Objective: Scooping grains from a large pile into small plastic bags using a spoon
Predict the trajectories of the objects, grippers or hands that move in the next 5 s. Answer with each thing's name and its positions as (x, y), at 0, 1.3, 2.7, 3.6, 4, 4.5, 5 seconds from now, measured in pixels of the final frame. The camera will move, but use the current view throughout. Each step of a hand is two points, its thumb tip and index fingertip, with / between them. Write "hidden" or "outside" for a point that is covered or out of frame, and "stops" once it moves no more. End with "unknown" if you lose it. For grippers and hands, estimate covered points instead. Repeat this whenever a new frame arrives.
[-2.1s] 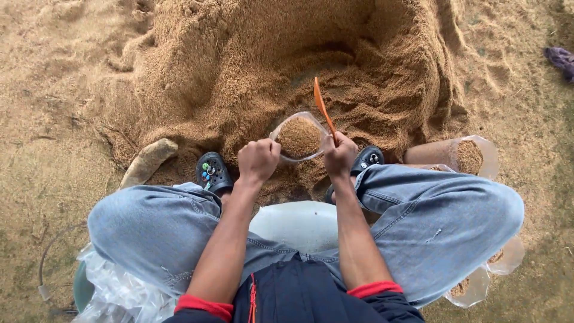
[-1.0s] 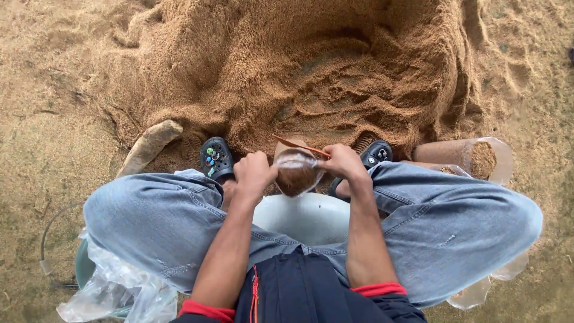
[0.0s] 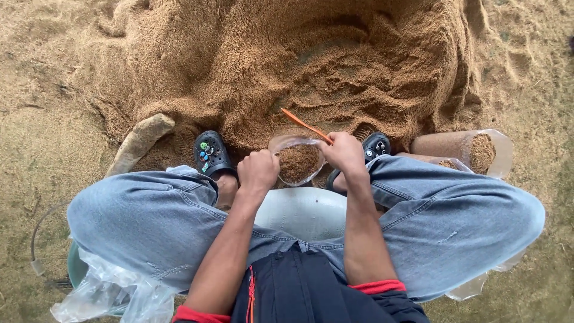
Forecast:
orange plastic spoon: (305, 125) (313, 120) (350, 38) (331, 139) (314, 140) (284, 136) (353, 82)
clear plastic bag of grain: (298, 160) (305, 153) (328, 71) (323, 76) stops
left hand: (273, 159)/(268, 166) (282, 159)/(275, 173) (300, 84)/(297, 95) (291, 50)/(271, 59) (279, 74)/(260, 74) (277, 72)/(257, 70) (271, 73)/(251, 70)
right hand: (315, 148)/(322, 154) (319, 145)/(330, 148) (361, 72)/(353, 83) (332, 164)/(331, 163) (322, 160)/(320, 163) (299, 142)/(302, 156) (364, 93)/(359, 107)

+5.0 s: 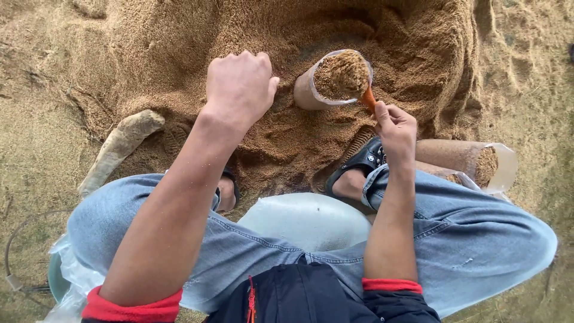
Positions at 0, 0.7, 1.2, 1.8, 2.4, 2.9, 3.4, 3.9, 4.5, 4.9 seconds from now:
orange plastic spoon: (366, 92) (305, 121) (268, 148) (357, 83) (279, 153) (292, 130) (285, 144) (298, 125) (320, 92) (373, 73)
left hand: (280, 80)/(257, 76) (275, 85)/(257, 81) (274, 89)/(262, 83) (273, 84)/(253, 83) (275, 84)/(260, 79) (271, 93)/(260, 85) (274, 95)/(266, 88) (261, 96)/(264, 93) (265, 91)/(255, 85) (268, 93)/(254, 86)
right hand: (378, 105)/(371, 118) (321, 142)/(317, 139) (281, 157)/(275, 161) (370, 103)/(361, 113) (308, 155)/(303, 151) (302, 138)/(301, 134) (289, 149)/(285, 147) (269, 161)/(267, 168) (338, 103)/(332, 119) (392, 104)/(393, 96)

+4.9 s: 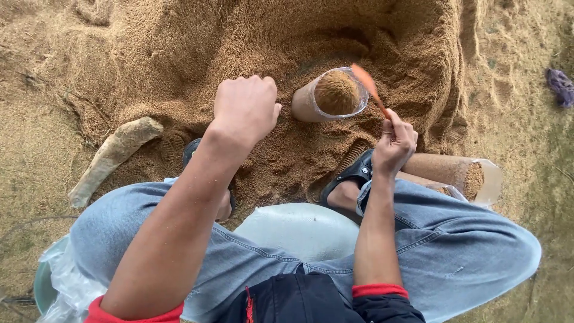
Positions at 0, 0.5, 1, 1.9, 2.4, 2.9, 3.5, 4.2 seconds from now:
orange plastic spoon: (371, 89) (352, 90) (336, 103) (334, 101) (352, 92) (334, 99) (281, 117) hidden
left hand: (273, 104)/(260, 97) (272, 103)/(261, 98) (277, 105)/(263, 97) (277, 108)/(262, 100) (278, 109)/(260, 103) (279, 107)/(263, 106) (251, 103)/(246, 106) (253, 109)/(249, 113)
right hand: (388, 118)/(390, 111) (372, 115)/(362, 122) (355, 122)/(351, 130) (353, 120)/(347, 129) (364, 119)/(357, 126) (354, 120)/(349, 127) (293, 143)/(292, 131) (268, 165)/(266, 159)

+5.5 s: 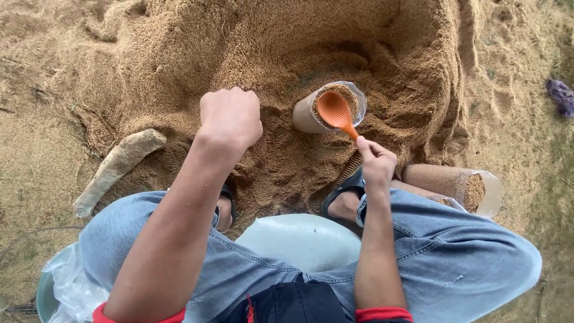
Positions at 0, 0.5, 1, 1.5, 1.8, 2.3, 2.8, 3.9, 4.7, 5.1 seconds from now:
orange plastic spoon: (338, 114) (333, 115) (355, 105) (343, 112) (351, 113) (358, 102) (295, 94) (357, 69) outside outside
clear plastic bag of grain: (329, 108) (329, 108) (329, 108) (329, 108) (329, 108) (329, 108) (329, 108) (384, 119) outside outside
left hand: (250, 119)/(241, 127) (252, 117)/(242, 126) (256, 119)/(243, 131) (258, 120)/(247, 132) (265, 124)/(256, 136) (295, 127)/(271, 138) (309, 110)/(306, 116) (361, 105)/(351, 110) outside outside
right hand: (358, 137)/(355, 140) (351, 139)/(348, 143) (368, 135)/(361, 138) (357, 139)/(351, 144) (365, 139)/(359, 144) (369, 138)/(354, 143) (315, 130)/(304, 142) (431, 116)/(416, 128) unknown

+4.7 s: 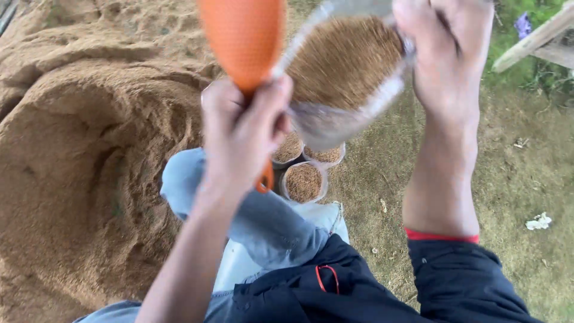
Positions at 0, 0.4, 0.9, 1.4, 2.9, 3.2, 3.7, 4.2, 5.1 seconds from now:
orange plastic spoon: (247, 58) (365, 134) (346, 182) (335, 182) (333, 181) (335, 179) (333, 167) (259, 171) outside
clear plastic bag of grain: (341, 72) (398, 155) (357, 187) (345, 184) (340, 189) (341, 187) (347, 186) hidden hidden
left hand: (288, 85)/(284, 120) (367, 159)/(353, 173) (331, 194)/(332, 189) (322, 192)/(322, 194) (320, 188)/(320, 188) (321, 188)/(321, 187) (341, 177)/(325, 184) (285, 172)/(296, 166) outside

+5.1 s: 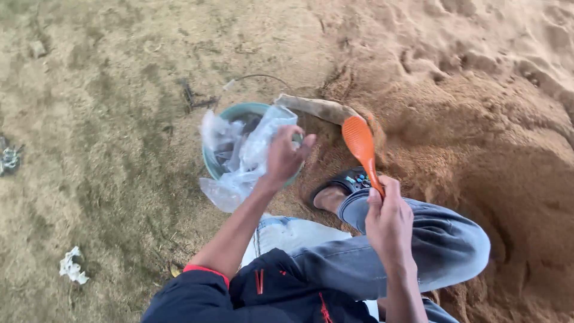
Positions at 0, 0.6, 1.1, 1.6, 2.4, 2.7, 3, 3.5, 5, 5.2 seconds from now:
orange plastic spoon: (362, 150) (355, 143) (523, 143) outside outside outside outside outside outside (421, 103)
empty clear plastic bag: (267, 136) (290, 119) (456, 112) outside outside outside outside outside (492, 195) (532, 188)
empty clear plastic bag: hidden hidden hidden hidden hidden hidden hidden hidden (512, 121) (368, 122)
left hand: (314, 137)/(305, 136) (284, 135)/(285, 125) (423, 137)/(431, 132) outside outside/(534, 238) (534, 242)/(521, 238) (535, 244)/(533, 243) (535, 235)/(545, 233) (459, 198)/(451, 163) (458, 163)/(467, 158)
right hand: (376, 190)/(376, 179) (370, 182)/(368, 172) (498, 181)/(495, 180) outside (573, 271)/outside outside outside outside (559, 155)/(569, 197) (419, 132)/(443, 157)

